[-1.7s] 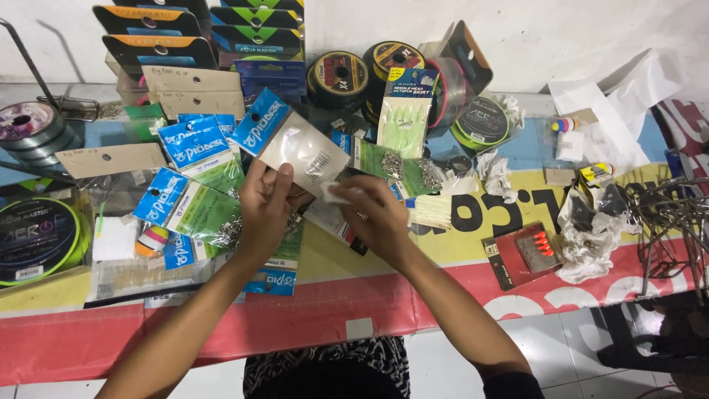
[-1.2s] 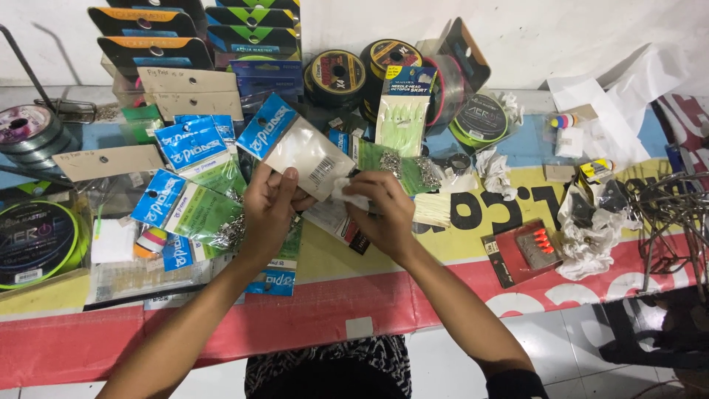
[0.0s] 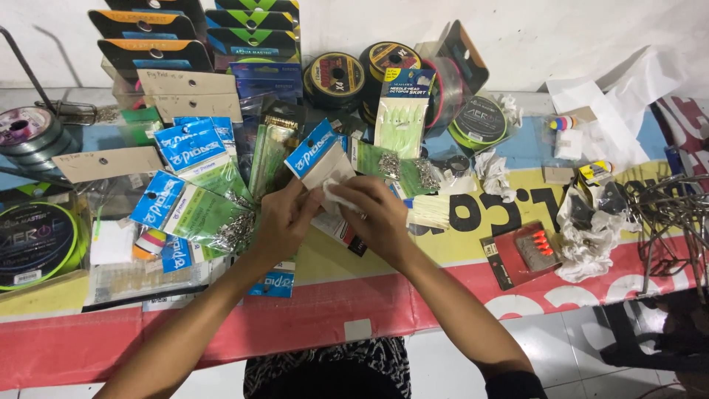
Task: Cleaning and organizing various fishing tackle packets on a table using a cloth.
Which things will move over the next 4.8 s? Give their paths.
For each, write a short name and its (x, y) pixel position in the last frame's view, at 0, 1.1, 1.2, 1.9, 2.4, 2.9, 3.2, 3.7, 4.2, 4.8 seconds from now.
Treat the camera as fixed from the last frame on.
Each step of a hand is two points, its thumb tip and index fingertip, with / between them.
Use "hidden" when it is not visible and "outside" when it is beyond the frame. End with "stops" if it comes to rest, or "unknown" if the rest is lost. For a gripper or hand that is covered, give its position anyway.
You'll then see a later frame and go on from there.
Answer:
white packet with blue Pioneer header: (327, 173) (328, 177) (332, 178) (341, 180) (344, 190) (346, 199) (345, 194) (346, 199) (354, 191) (348, 203)
small white wiping cloth: (338, 196) (336, 199) (336, 199) (334, 199) (341, 194) (355, 182) (344, 192) (355, 183) (339, 198) (345, 188)
left hand: (316, 192)/(320, 167) (302, 188)/(318, 168) (306, 189)/(322, 172) (313, 195)/(330, 174) (331, 206)/(337, 175) (336, 213)/(338, 172) (335, 212)/(338, 171) (335, 213)/(340, 178) (331, 208)/(345, 181) (330, 209)/(347, 190)
right hand: (341, 198)/(332, 188) (343, 199)/(334, 194) (341, 201)/(332, 196) (339, 202)/(331, 196) (346, 190)/(340, 186) (358, 183)/(348, 173) (348, 192)/(339, 184) (357, 185)/(348, 177) (349, 196)/(339, 195) (355, 191)/(342, 188)

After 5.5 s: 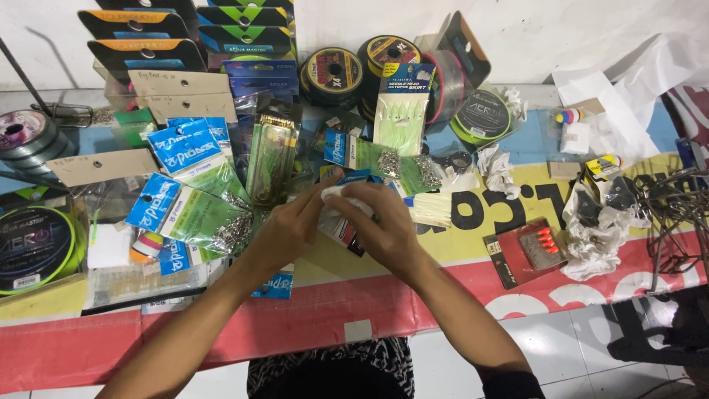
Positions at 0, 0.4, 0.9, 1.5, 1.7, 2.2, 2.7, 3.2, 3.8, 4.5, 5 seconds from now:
white packet with blue Pioneer header: (348, 191) (345, 191) (343, 192) (328, 183) (328, 192) (333, 204) (342, 210) (340, 210) (332, 198) (317, 181) (308, 170)
small white wiping cloth: (338, 197) (338, 195) (356, 184) (340, 186) (330, 196) (334, 191) (352, 176) (341, 184) (347, 177) (331, 190) (347, 178)
left hand: (322, 206)/(340, 182) (318, 205)/(342, 178) (319, 203)/(337, 172) (312, 181)/(315, 170) (325, 200)/(316, 184) (326, 203)/(328, 173) (332, 207)/(335, 171) (333, 209)/(334, 173) (318, 196)/(317, 162) (306, 187)/(296, 156) (293, 178)/(277, 148)
right hand: (346, 202)/(328, 197) (350, 197)/(328, 192) (365, 186)/(345, 180) (348, 188)/(334, 182) (341, 193)/(326, 187) (348, 190)/(331, 184) (359, 181)/(347, 172) (349, 189)/(338, 178) (351, 183)/(341, 173) (341, 193)/(330, 184) (351, 180)/(339, 169)

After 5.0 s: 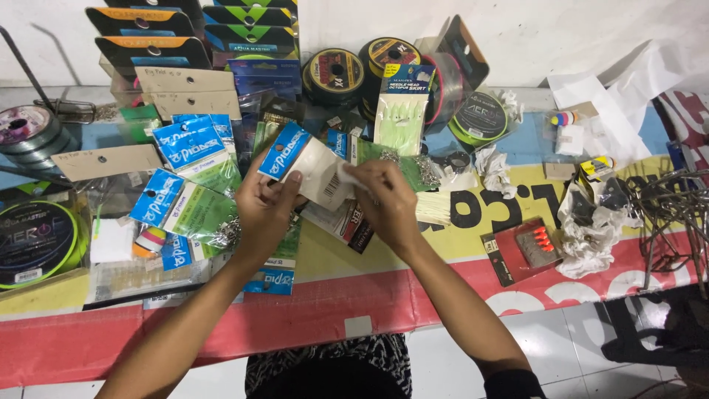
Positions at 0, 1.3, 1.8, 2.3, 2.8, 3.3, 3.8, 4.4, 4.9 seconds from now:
white packet with blue Pioneer header: (311, 168) (336, 198) (350, 193) (357, 196) (335, 211) stops
small white wiping cloth: (350, 176) (359, 170) (364, 166) (470, 132) (574, 142) (607, 114) (391, 200) (334, 178) (346, 171)
clear float packet with cardboard header: (566, 143) (566, 143) (566, 143) (566, 143) (565, 150) (587, 127) (360, 201) (333, 159) (327, 159)
left hand: (297, 176)/(281, 147) (318, 186)/(303, 148) (331, 192)/(335, 160) (329, 196)/(341, 176) (329, 201)/(341, 184) (331, 201)/(343, 188) (353, 228)/(351, 182) (306, 173)/(299, 170) (332, 203)/(315, 156)
right hand: (353, 178)/(342, 168) (361, 172)/(353, 158) (365, 168)/(357, 154) (474, 123)/(473, 115) (579, 139)/(577, 139) (608, 121)/(605, 107) (389, 192)/(374, 186) (340, 179)/(332, 172) (342, 182)/(343, 171)

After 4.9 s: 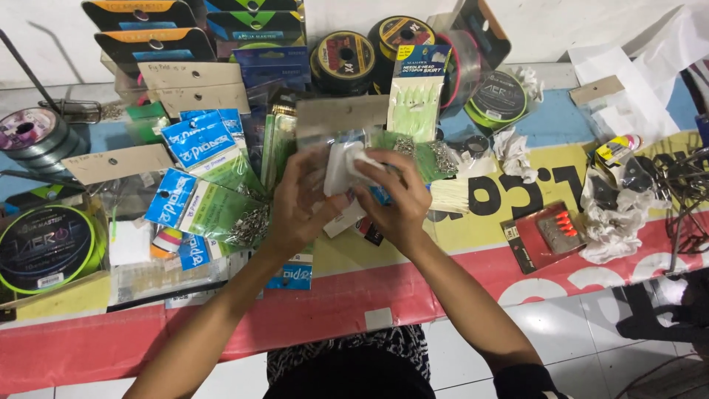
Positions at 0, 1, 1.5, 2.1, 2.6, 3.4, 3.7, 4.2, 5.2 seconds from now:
small white wiping cloth: (361, 164) (334, 187) (348, 181) (365, 167) (369, 158) (376, 151) (370, 166) (375, 160) (335, 192)
clear float packet with cardboard header: (341, 153) (341, 172) (356, 181) (357, 188) (355, 182) (348, 177) (345, 175) (352, 180) (361, 177)
left hand: (348, 198)/(328, 149) (310, 175)/(320, 197) (333, 180)/(330, 205) (332, 183)/(331, 204) (338, 179)/(339, 192) (318, 171)/(325, 195) (311, 174)/(316, 202) (330, 176)/(329, 199) (352, 196)/(344, 200)
right hand: (357, 175)/(357, 164) (347, 190)/(336, 190) (357, 189)/(344, 186) (371, 170)/(357, 169) (374, 169)/(360, 165) (380, 154)/(373, 156) (370, 163)/(360, 169) (375, 160)/(366, 163) (347, 208)/(333, 198)

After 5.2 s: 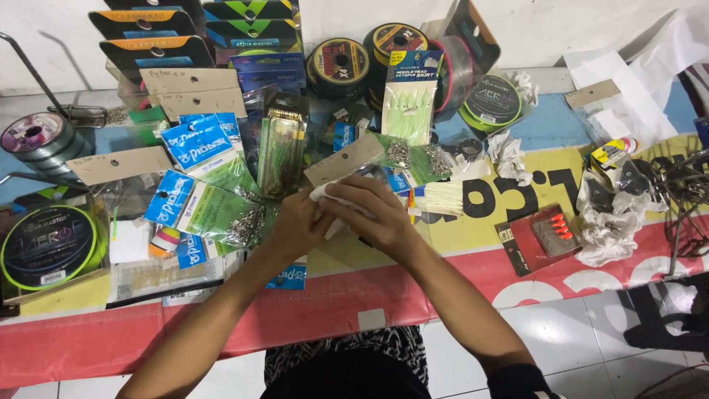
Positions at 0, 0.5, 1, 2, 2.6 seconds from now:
small white wiping cloth: (325, 194) (318, 194) (340, 176) (331, 178) (329, 185)
clear float packet with cardboard header: (352, 181) (339, 175) (347, 183) (359, 178) (354, 183)
left hand: (345, 200)/(338, 204) (310, 172)/(325, 168) (323, 176)/(335, 190) (338, 205)/(333, 165) (338, 201)/(330, 171)
right hand: (336, 210)/(323, 200) (333, 201)/(319, 198) (350, 180)/(337, 179) (340, 186)/(330, 185) (334, 198)/(333, 183)

